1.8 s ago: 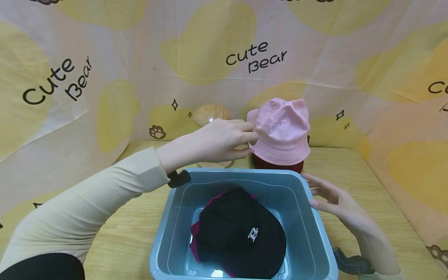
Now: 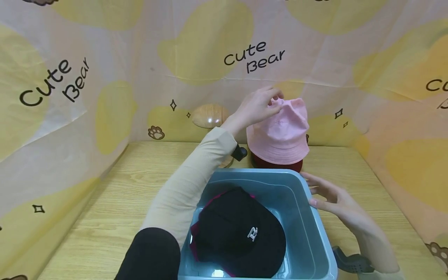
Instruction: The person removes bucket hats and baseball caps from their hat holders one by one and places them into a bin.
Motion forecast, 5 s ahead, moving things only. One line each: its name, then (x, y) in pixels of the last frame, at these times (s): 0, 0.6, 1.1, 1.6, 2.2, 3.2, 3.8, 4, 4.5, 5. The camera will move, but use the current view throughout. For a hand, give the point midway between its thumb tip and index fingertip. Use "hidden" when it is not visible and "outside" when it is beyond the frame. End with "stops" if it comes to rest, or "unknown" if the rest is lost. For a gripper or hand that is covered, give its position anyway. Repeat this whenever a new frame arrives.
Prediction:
pink bucket hat: (279, 131) (281, 132) (281, 132) (282, 128) (284, 119) (284, 126) (281, 143) (278, 151) (272, 171) (257, 198)
left hand: (279, 102) (286, 104) (286, 104) (283, 94) (280, 80) (279, 79) (276, 92) (275, 97) (270, 116) (258, 142)

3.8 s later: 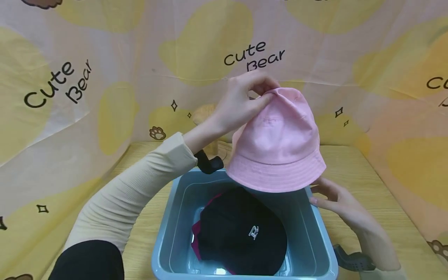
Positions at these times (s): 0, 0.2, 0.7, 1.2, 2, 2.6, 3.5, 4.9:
pink bucket hat: (277, 142) (273, 149) (267, 169) (253, 196) (246, 211) (245, 222) (240, 231) (238, 233)
left hand: (274, 91) (272, 96) (267, 115) (256, 141) (245, 182) (240, 217) (232, 212) (217, 218)

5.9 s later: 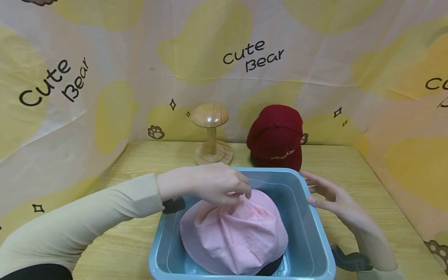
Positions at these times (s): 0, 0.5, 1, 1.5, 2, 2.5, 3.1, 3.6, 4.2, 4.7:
left hand: (240, 199) (257, 183) (267, 162) (278, 138) (280, 123) (281, 119) (278, 124) (279, 123) (278, 120) (278, 112)

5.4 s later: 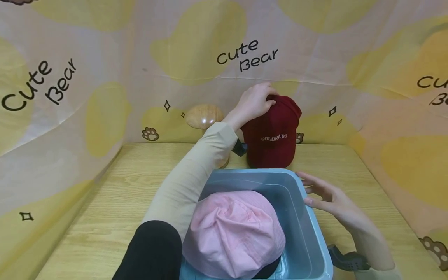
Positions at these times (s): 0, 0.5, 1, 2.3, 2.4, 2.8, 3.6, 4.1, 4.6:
dark red Colorado baseball cap: (272, 133) (273, 129) (276, 129) (292, 128) (288, 126) (279, 122) (253, 131) (268, 152) (265, 170)
left hand: (275, 98) (268, 91) (272, 93) (287, 86) (286, 85) (276, 77) (252, 82) (262, 102) (259, 122)

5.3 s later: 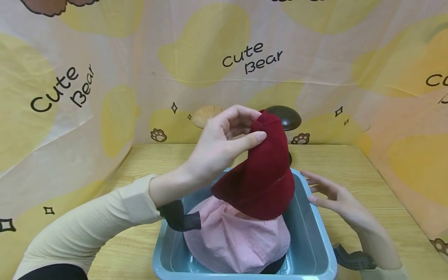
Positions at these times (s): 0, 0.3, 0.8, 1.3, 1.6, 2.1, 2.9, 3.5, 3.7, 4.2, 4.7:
dark red Colorado baseball cap: (261, 170) (271, 184) (276, 198) (266, 214) (265, 218) (257, 222) (258, 223) (258, 225) (258, 225) (257, 225) hidden
left hand: (261, 128) (262, 136) (258, 156) (253, 174) (245, 182) (228, 182) (243, 206) (235, 214) stops

